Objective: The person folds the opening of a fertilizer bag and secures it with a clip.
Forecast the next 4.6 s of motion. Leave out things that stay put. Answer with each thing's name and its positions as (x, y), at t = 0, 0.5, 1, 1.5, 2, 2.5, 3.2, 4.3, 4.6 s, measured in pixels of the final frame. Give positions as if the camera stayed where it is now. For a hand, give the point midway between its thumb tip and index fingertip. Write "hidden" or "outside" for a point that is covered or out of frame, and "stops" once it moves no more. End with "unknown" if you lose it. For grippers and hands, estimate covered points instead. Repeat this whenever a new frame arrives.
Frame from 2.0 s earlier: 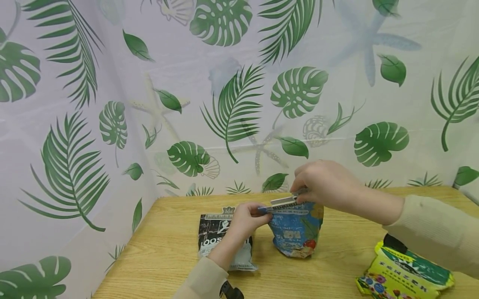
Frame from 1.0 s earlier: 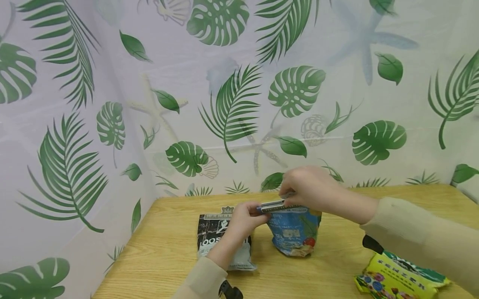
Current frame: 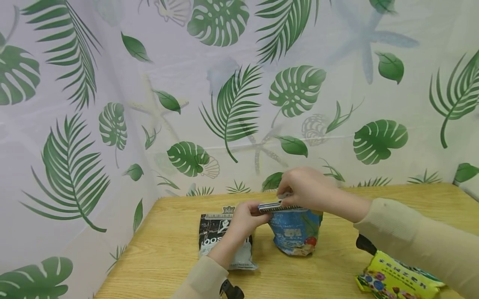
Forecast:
right hand: (283, 198) (282, 197) (283, 197) (282, 196) (282, 196) (282, 196) (295, 199) (315, 215) (315, 219)

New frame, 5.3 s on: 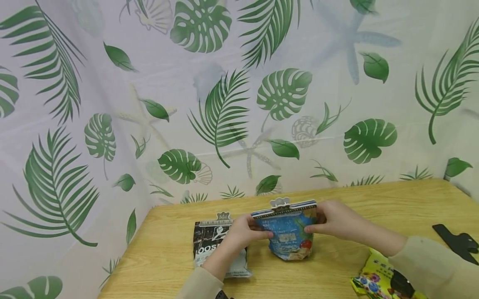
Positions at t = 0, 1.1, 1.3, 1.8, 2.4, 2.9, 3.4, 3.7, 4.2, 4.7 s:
piano-key patterned metal clip: (282, 209) (284, 208) (286, 206) (289, 202) (290, 203) (290, 205) (290, 210) (291, 214) stops
right hand: (306, 221) (313, 225) (313, 225) (316, 222) (317, 220) (316, 222) (316, 225) (315, 226) stops

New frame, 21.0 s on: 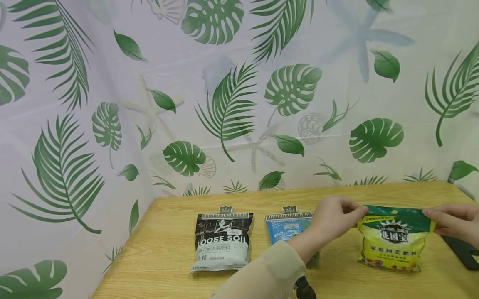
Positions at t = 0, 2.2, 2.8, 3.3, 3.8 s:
left hand: (363, 207) (369, 215) (368, 214) (367, 223) (365, 228)

